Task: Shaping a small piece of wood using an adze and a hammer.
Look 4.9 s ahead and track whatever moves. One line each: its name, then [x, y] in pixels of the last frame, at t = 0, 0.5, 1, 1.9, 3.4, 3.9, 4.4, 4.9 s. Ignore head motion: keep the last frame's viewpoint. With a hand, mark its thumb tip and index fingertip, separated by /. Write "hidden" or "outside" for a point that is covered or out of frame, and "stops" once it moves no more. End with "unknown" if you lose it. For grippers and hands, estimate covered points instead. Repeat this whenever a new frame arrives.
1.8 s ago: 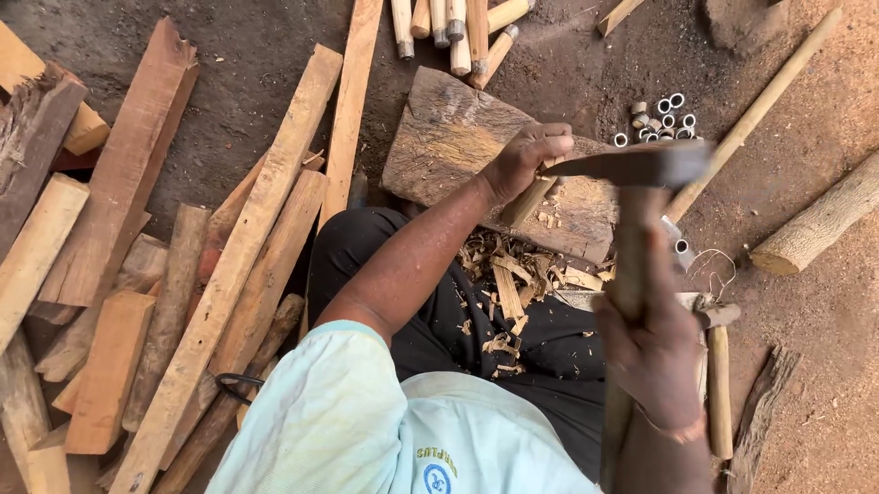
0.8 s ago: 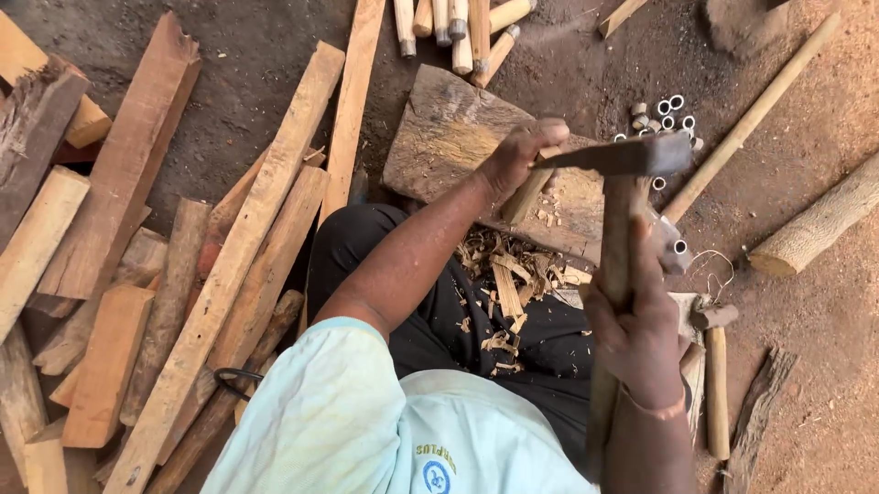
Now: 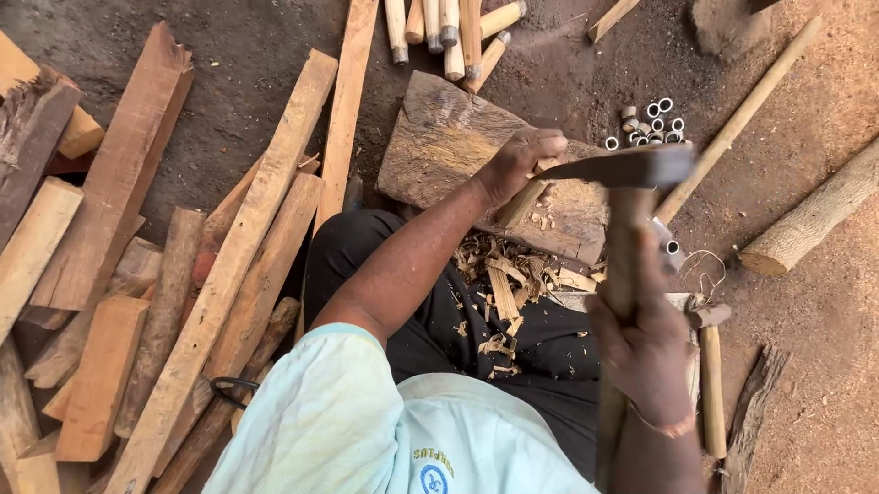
adze with wooden handle: [626, 226] [680, 259] [638, 237] [618, 215] [618, 213] [642, 219] [663, 229] [642, 223]
left hand: [559, 138]/[554, 159] [545, 137]/[553, 162] [547, 135]/[551, 162] [545, 136]/[552, 165] [547, 142]/[551, 168] [543, 142]/[553, 168] [545, 144]/[554, 163] [536, 140]/[551, 162]
right hand: [605, 300]/[662, 234] [625, 309]/[708, 252] [605, 301]/[669, 239] [603, 297]/[656, 229] [593, 295]/[641, 226] [605, 293]/[666, 228] [615, 299]/[688, 240] [606, 296]/[665, 227]

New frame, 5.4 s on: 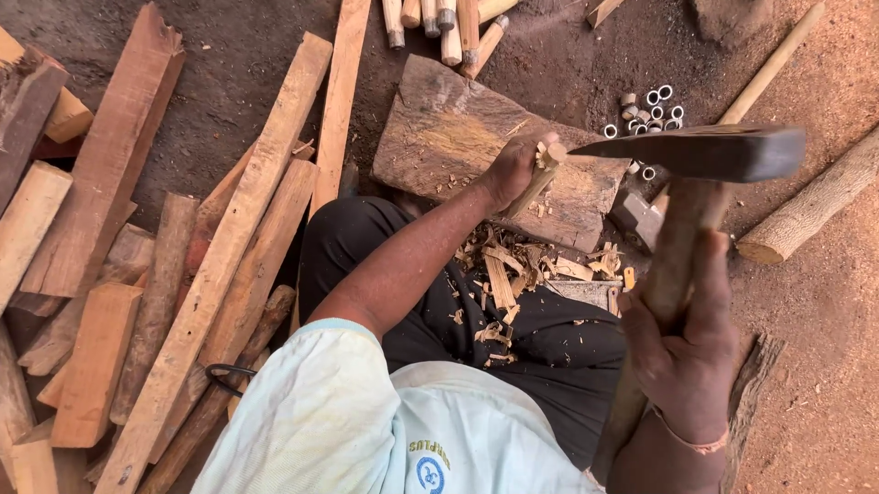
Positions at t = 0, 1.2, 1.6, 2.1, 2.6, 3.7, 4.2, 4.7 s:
adze with wooden handle: [683, 231] [651, 217] [643, 211] [660, 223] [694, 240] [633, 209] [658, 222] [667, 230]
right hand: [625, 300]/[706, 239] [610, 288]/[676, 220] [609, 291]/[669, 221] [616, 296]/[683, 229] [631, 301]/[718, 241] [600, 289]/[657, 218] [615, 295]/[685, 228] [617, 295]/[687, 232]

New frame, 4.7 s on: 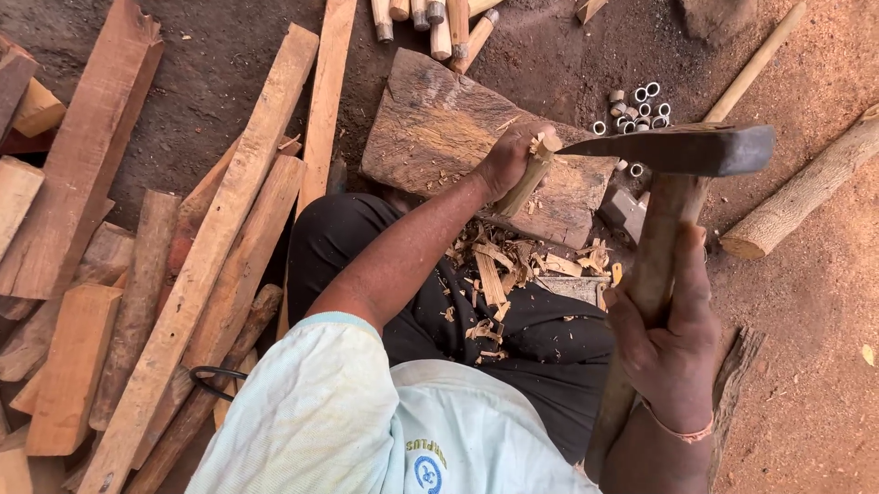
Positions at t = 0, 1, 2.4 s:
adze with wooden handle: [665, 225] [683, 240] [653, 232]
right hand: [613, 290]/[685, 227] [627, 300]/[708, 244] [607, 294]/[677, 236]

